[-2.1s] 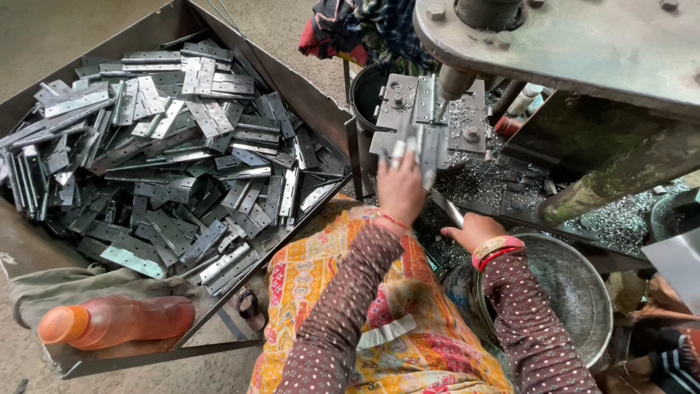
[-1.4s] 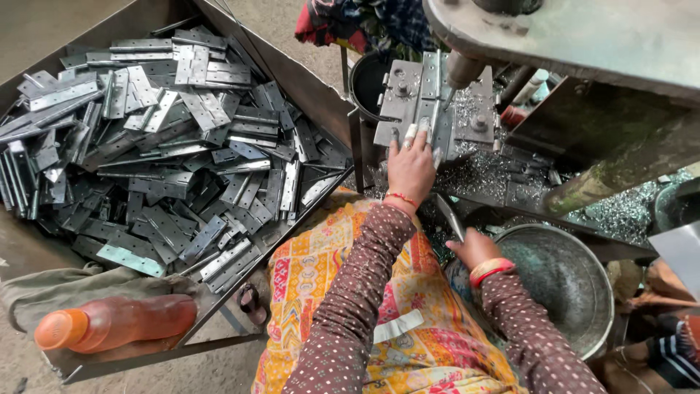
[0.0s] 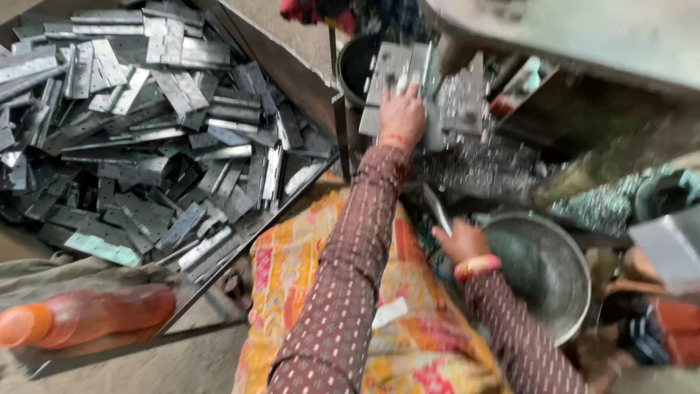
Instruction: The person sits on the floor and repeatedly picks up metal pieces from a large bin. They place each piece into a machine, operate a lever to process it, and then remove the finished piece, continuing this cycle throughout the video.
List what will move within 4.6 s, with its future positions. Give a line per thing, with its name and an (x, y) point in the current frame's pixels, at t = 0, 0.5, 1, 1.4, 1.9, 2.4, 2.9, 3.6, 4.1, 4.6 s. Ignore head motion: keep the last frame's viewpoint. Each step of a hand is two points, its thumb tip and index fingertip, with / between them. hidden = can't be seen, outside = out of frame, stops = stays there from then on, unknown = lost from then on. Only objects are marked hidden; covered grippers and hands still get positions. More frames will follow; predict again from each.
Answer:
metal lever handle: (437, 210) (432, 206) (443, 194) (449, 198) (445, 194) (432, 203) (434, 203) (438, 186) (447, 204) (454, 198)
steel hinge: (425, 70) (419, 60) (422, 129) (440, 108) (424, 122) (416, 107) (419, 90) (421, 69) (428, 69) (428, 69)
steel hinge: (271, 175) (271, 175) (271, 175) (271, 175) (271, 175) (271, 175) (271, 175) (271, 175) (271, 175) (277, 158)
left hand: (416, 107)/(416, 107) (412, 96)/(411, 100) (419, 153)/(418, 139) (444, 124)/(446, 115) (433, 142)/(417, 134) (411, 131)/(408, 121) (411, 125)/(408, 123) (417, 113)/(415, 118) (396, 134)/(396, 124) (283, 166)/(281, 163)
right hand: (432, 231)/(451, 234) (430, 220)/(446, 221) (453, 185)/(474, 180) (462, 183)/(487, 176) (458, 187)/(472, 187) (429, 228)/(451, 219) (429, 227)/(444, 227) (437, 214)/(461, 212) (443, 224)/(465, 227) (448, 218)/(468, 229)

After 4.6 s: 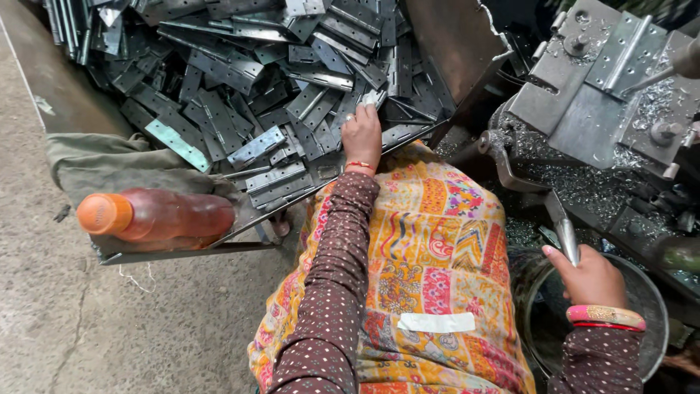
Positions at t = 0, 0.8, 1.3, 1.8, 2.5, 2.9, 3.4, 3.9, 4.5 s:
metal lever handle: (562, 228) (548, 228) (546, 226) (545, 225) (546, 222) (545, 222) (544, 225) (533, 223) (528, 228)
steel hinge: (370, 106) (594, 126) (594, 140) (568, 99) (584, 118) (584, 115) (585, 123) (601, 118) (612, 94)
left hand: (370, 117)/(370, 112) (567, 128)/(562, 101) (542, 146)/(547, 130) (550, 132)/(538, 90) (522, 136)/(533, 118) (523, 130)/(537, 119) (563, 155)/(541, 133) (569, 147)/(560, 139) (575, 132)/(568, 123)
right hand: (547, 248)/(563, 267) (537, 247)/(556, 259) (533, 249)/(554, 261) (531, 246)/(553, 258) (533, 246)/(554, 257) (532, 246)/(553, 258) (530, 249)/(552, 259) (521, 247)/(539, 257) (519, 247)/(541, 256)

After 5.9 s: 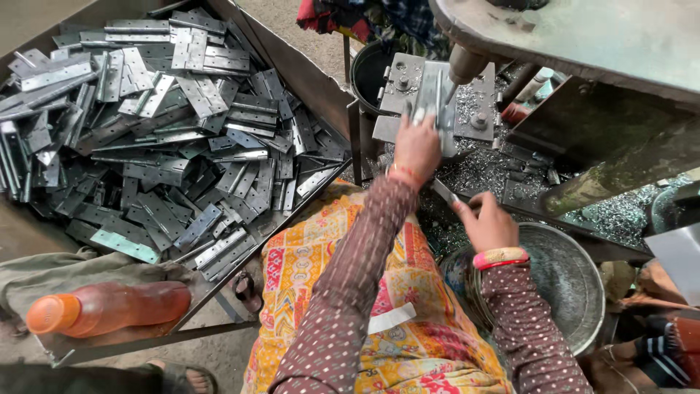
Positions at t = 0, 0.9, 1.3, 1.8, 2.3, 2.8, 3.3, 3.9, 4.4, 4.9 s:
metal lever handle: (450, 197) (457, 205) (445, 226) (446, 225) (446, 224) (448, 226) (466, 209) (465, 208) (466, 213) (457, 213)
steel hinge: (437, 105) (424, 128) (431, 126) (435, 109) (439, 98) (439, 85) (446, 82) stops
steel hinge: (284, 195) (284, 195) (284, 195) (284, 195) (284, 195) (284, 195) (284, 195) (287, 191) (298, 178) (432, 135)
left hand: (433, 143)/(431, 149) (422, 153)/(417, 130) (430, 149)/(424, 144) (436, 134)/(428, 131) (437, 136)/(435, 132) (434, 121)/(434, 120) (326, 169)/(314, 162) (296, 193)/(298, 194) (290, 189)/(289, 184) (428, 147)/(424, 131)
right hand: (457, 209)/(477, 210) (469, 200)/(489, 196) (439, 246)/(461, 237) (444, 245)/(463, 239) (442, 244)/(462, 243) (445, 243)/(465, 243) (462, 233)/(485, 241) (458, 229)/(482, 239) (458, 231)/(481, 235) (453, 234)/(475, 236)

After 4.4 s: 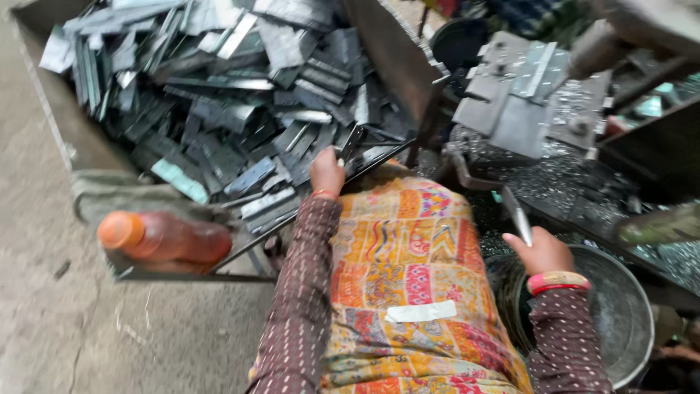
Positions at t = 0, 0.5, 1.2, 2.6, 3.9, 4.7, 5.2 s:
metal lever handle: (517, 217) (506, 215) (498, 217) (507, 200) (491, 223) (506, 196) (521, 217)
steel hinge: (349, 146) (517, 126) (522, 112) (516, 113) (524, 80) (529, 76) (539, 140)
left hand: (337, 156)/(337, 150) (504, 138)/(502, 120) (504, 139)/(501, 135) (510, 143)/(501, 138) (514, 122)/(506, 120) (519, 121)/(507, 123) (539, 158)/(538, 154)
right hand: (505, 234)/(527, 243) (498, 235)/(519, 241) (489, 236)/(508, 242) (497, 226)/(521, 230) (481, 242)/(500, 246) (514, 209)/(534, 215) (546, 198)/(574, 198)

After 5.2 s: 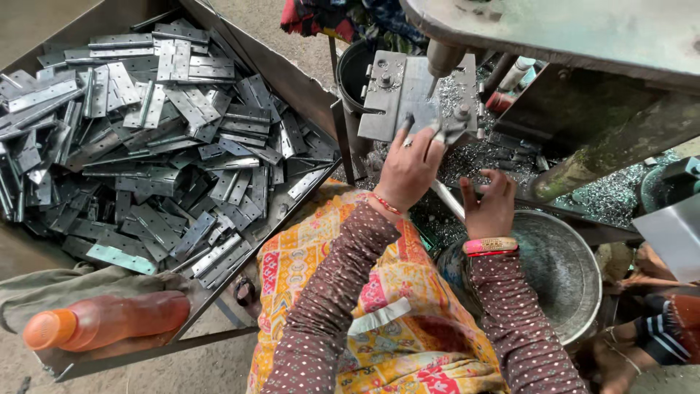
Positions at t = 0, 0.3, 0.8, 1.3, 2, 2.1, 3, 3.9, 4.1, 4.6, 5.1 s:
metal lever handle: (448, 200) (443, 197) (443, 193) (437, 212) (443, 201) (446, 193) (446, 210) (456, 194) (454, 194) (451, 200) (448, 199)
steel hinge: (435, 131) (411, 121) (414, 124) (417, 115) (419, 99) (425, 88) (420, 74) (428, 72) stops
steel hinge: (259, 192) (259, 192) (259, 192) (259, 192) (259, 192) (259, 192) hidden (266, 171) (271, 176) (286, 182) (411, 111)
left hand: (439, 147)/(437, 143) (420, 134)/(409, 114) (427, 145)/(404, 130) (409, 143)/(407, 134) (415, 131)/(414, 127) (420, 123)/(418, 121) (415, 126)/(411, 125) (288, 191)/(286, 174) (282, 190)/(282, 183) (285, 186)/(290, 175) (403, 142)/(395, 122)
right hand: (462, 179)/(487, 172) (459, 181)/(482, 176) (454, 183)/(471, 183) (432, 232)/(453, 226) (444, 227)/(466, 221) (447, 221)/(469, 215) (440, 235)/(462, 234) (450, 214)/(476, 222) (449, 212)/(475, 218) (448, 220)/(471, 220) (446, 220)/(467, 220)

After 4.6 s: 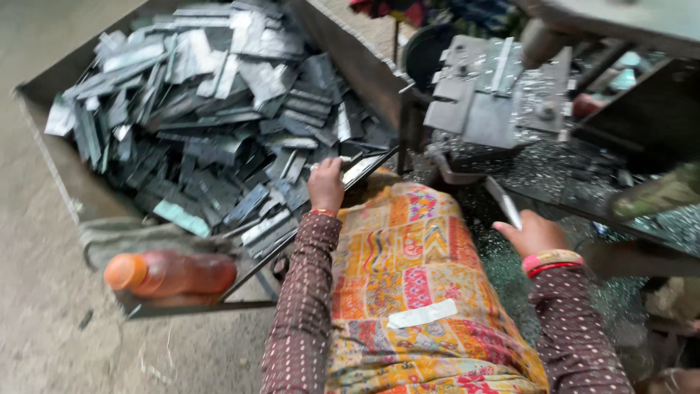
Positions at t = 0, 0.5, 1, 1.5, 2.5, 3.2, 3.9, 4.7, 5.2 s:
metal lever handle: (504, 204) (501, 203) (504, 198) (487, 216) (483, 217) (492, 200) (508, 201) (483, 220) (484, 217)
steel hinge: (501, 68) (501, 68) (501, 68) (499, 54) hidden hidden hidden hidden hidden
steel hinge: (341, 164) (486, 104) (495, 129) (488, 105) (491, 79) (497, 69) (521, 99) (488, 111) (486, 93)
left hand: (336, 169)/(343, 158) (467, 137)/(461, 115) (485, 161)/(478, 154) (473, 147)/(471, 138) (477, 131)/(476, 130) (485, 110)/(480, 111) (518, 122)/(514, 120) (476, 141)/(472, 132) (474, 126)/(469, 124)
right hand: (498, 224)/(523, 228) (496, 224)/(519, 227) (495, 220)/(522, 221) (481, 241)/(501, 243) (474, 241)/(493, 244) (490, 222)/(511, 230) (531, 188)/(558, 184) (475, 236)/(497, 226) (479, 233)/(499, 229)

